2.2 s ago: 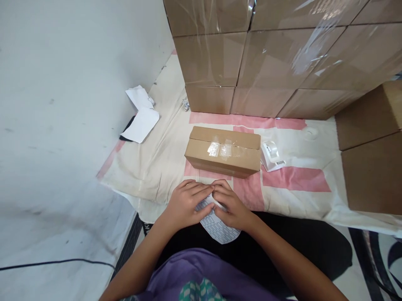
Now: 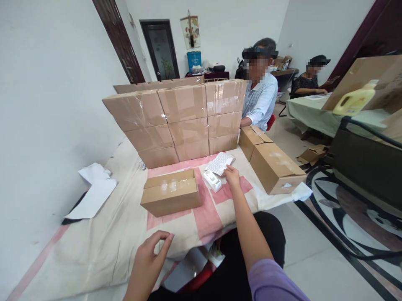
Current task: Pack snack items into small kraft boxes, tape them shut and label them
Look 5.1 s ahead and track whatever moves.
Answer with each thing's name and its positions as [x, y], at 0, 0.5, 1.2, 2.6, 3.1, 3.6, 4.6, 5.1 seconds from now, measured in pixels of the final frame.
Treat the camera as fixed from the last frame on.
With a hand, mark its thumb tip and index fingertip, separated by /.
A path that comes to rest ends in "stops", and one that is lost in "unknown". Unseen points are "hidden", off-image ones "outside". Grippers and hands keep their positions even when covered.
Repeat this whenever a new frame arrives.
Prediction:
small label sticker: hidden hidden hidden [204, 184] [197, 190] stops
left hand: [172, 236]/[170, 242] [163, 241]/[163, 247] [145, 256]/[143, 263] [166, 216]/[164, 220] [152, 210]/[149, 210] [153, 210]/[153, 210] stops

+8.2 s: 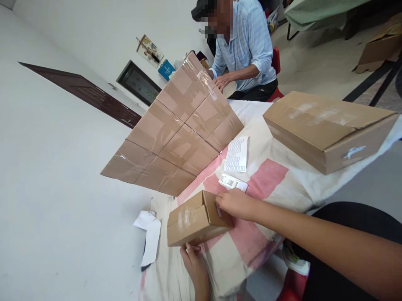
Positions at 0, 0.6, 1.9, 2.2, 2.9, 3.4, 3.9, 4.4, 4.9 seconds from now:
taped small kraft box: [196, 219] [196, 219] [183, 232] [199, 238] outside [278, 106] [262, 108] stops
small kraft box with loose flaps: hidden hidden hidden hidden hidden hidden [156, 178] [156, 178] [151, 172]
right hand: [223, 203]/[222, 205] [221, 212]/[221, 208] [220, 244]/[202, 190] [231, 265]/[231, 191] unknown

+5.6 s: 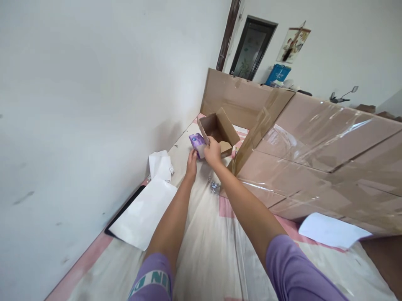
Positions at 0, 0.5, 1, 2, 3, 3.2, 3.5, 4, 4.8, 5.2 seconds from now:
small kraft box with loose flaps: [218, 134] [299, 85] outside hidden hidden hidden hidden hidden outside outside
purple soft packet: [198, 145] hidden outside hidden hidden hidden outside outside outside hidden
left hand: [196, 152]/[195, 148] [193, 233]/[178, 192] outside unknown
right hand: [208, 146]/[205, 139] [284, 183]/[260, 147] outside unknown

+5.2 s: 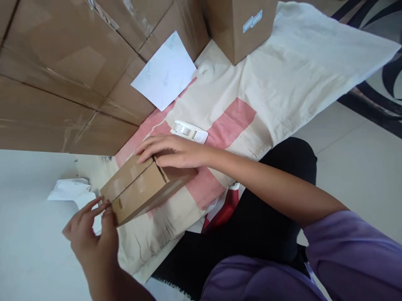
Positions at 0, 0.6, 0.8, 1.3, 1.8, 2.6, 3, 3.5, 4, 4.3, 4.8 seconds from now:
small kraft box with loose flaps: [146, 184] [142, 179] [138, 173] [114, 178] stops
white tape dispenser: [190, 132] [190, 132] [190, 132] [191, 134] [191, 133] [180, 133] [181, 133] [179, 134] stops
left hand: [113, 209]/[112, 201] [151, 195]/[126, 179] [142, 186]/[119, 173] [204, 147]/[184, 132] [202, 128]/[167, 114] [193, 130]/[163, 121] [193, 133]/[164, 122] [191, 134]/[165, 122] [193, 136]/[164, 122] stops
right hand: [156, 163]/[141, 170] [158, 149]/[146, 155] [175, 115]/[171, 124] [174, 109]/[192, 130] unknown

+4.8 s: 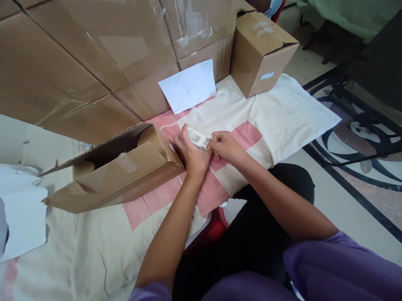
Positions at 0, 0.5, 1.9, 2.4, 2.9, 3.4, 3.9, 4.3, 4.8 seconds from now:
small kraft box with loose flaps: [116, 170] [116, 170] [116, 170] [116, 170] [116, 170] [116, 170] [116, 170] [129, 174] [132, 180]
strip of clear tape: hidden hidden hidden [208, 140] [195, 146] [201, 146] [198, 143] hidden hidden
left hand: [208, 145]/[188, 124] [208, 146]/[188, 125] [209, 147]/[190, 127] [207, 148]/[191, 128] [203, 144]/[182, 132] [199, 149]/[191, 136] [198, 148]/[201, 143] [210, 216]/[225, 209] [113, 248]/[121, 239]
right hand: [211, 148]/[219, 145] [210, 147]/[217, 147] [211, 147]/[218, 144] [209, 148]/[220, 146] [201, 143]/[205, 150] [204, 141]/[203, 145] [202, 140]/[205, 139] [180, 187]/[171, 133] [163, 174]/[143, 147]

